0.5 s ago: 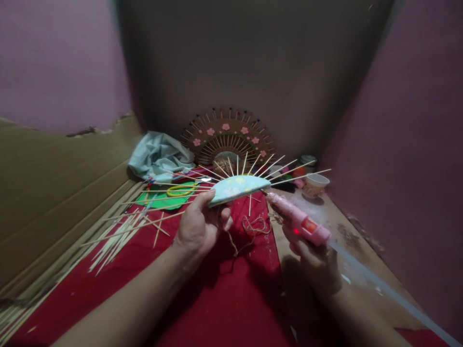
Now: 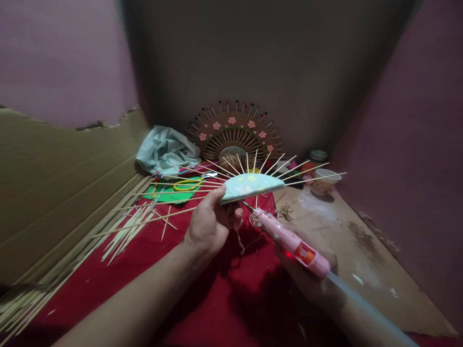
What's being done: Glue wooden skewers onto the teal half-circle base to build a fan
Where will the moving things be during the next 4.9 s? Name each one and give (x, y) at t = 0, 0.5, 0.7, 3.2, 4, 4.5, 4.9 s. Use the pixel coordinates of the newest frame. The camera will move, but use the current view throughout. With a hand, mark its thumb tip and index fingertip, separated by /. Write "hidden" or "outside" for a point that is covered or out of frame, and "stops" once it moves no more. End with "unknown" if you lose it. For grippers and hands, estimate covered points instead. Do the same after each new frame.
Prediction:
teal half-circle fan base with skewers: (251, 186) (256, 190) stops
left hand: (226, 188)/(235, 189) (231, 190)/(241, 191) (232, 191)/(242, 191) (229, 191)/(241, 192) (234, 192)/(244, 189) (236, 193)/(246, 190) (233, 192)/(243, 193)

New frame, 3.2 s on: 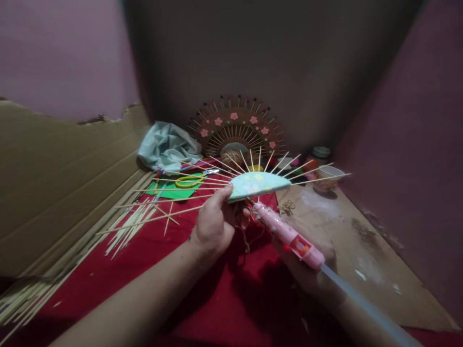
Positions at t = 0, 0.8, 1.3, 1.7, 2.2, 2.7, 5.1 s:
teal half-circle fan base with skewers: (258, 185) (261, 186) (263, 187) (261, 188) (262, 189) (261, 188) (247, 176)
pink hot glue gun: (291, 240) (285, 244) (285, 246) (287, 243) (283, 244) (286, 242) (308, 233)
left hand: (232, 186)/(243, 187) (236, 187)/(247, 184) (239, 188)/(249, 185) (236, 187)/(246, 188) (240, 189)/(250, 186) (238, 188)/(247, 188) (222, 179)/(232, 174)
right hand: (278, 242)/(269, 227) (273, 247)/(262, 234) (272, 249)/(263, 241) (276, 244)/(263, 229) (272, 245)/(266, 247) (275, 242)/(270, 241) (309, 237)/(300, 214)

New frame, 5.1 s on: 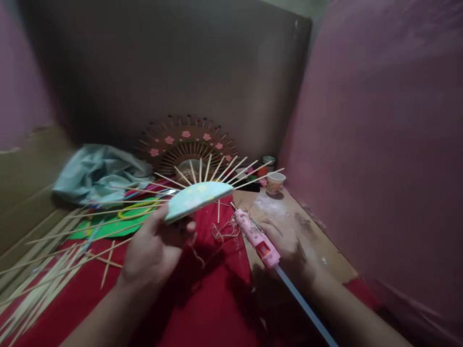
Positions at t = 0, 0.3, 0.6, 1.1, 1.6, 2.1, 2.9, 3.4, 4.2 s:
teal half-circle fan base with skewers: (198, 200) (201, 199) (205, 201) (219, 207) (227, 187) (207, 201) (199, 216) (196, 217) (193, 220)
pink hot glue gun: (258, 241) (296, 227) (295, 226) (306, 229) stops
piece of jute twine: (218, 238) (218, 238) (218, 238) (218, 238) (218, 238) (215, 253) (224, 236) (223, 236) hidden
left hand: (172, 207)/(182, 201) (173, 206)/(183, 199) (176, 208)/(188, 204) (185, 213)/(198, 214) (210, 222)/(216, 216) (219, 249)/(224, 246) (214, 239)/(222, 236) (212, 236)/(220, 233) (216, 240)/(216, 243)
right hand: (259, 245)/(250, 225) (296, 232)/(295, 221) (301, 231)/(294, 221) (252, 210)/(239, 203) (255, 185)/(249, 181) (234, 203)/(231, 200) (230, 213)/(226, 215) (229, 217)/(224, 218) (226, 221)/(220, 221)

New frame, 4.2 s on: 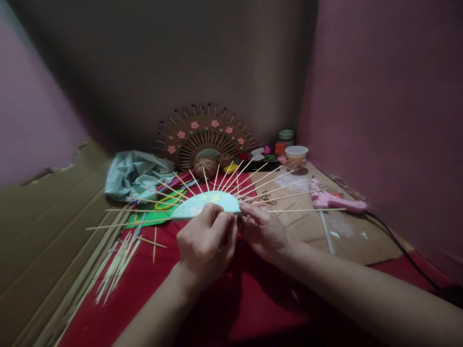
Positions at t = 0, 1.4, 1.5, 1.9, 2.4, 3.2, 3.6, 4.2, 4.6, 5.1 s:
teal half-circle fan base with skewers: (207, 203) (220, 197) (220, 197) (229, 200) (228, 199) (226, 202) (226, 202) (225, 205) stops
right hand: (239, 202)/(233, 202) (248, 194)/(244, 193) (247, 194)/(243, 193) (251, 196)/(248, 195) (250, 207)/(246, 197) (249, 211)/(247, 203) (248, 208)/(245, 203) (247, 208)/(242, 204) (246, 210)/(243, 205) (248, 215)/(247, 210)

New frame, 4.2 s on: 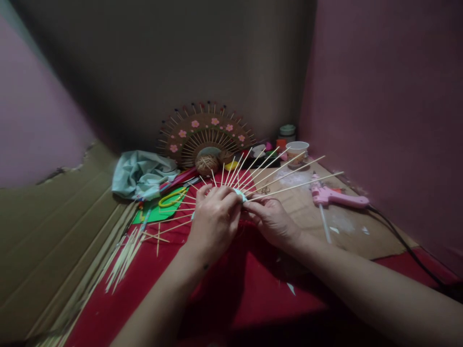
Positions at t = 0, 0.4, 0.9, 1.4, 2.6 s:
teal half-circle fan base with skewers: (221, 200) (221, 201) (220, 202) (220, 203) (219, 191)
left hand: (240, 204)/(245, 205) (240, 205)/(244, 204) (239, 206)/(243, 206) (240, 206)/(243, 209) (220, 220)/(220, 226)
right hand: (242, 203)/(237, 200) (242, 205)/(238, 201) (244, 210)/(242, 205) (241, 209)/(237, 206) (250, 186)/(243, 183)

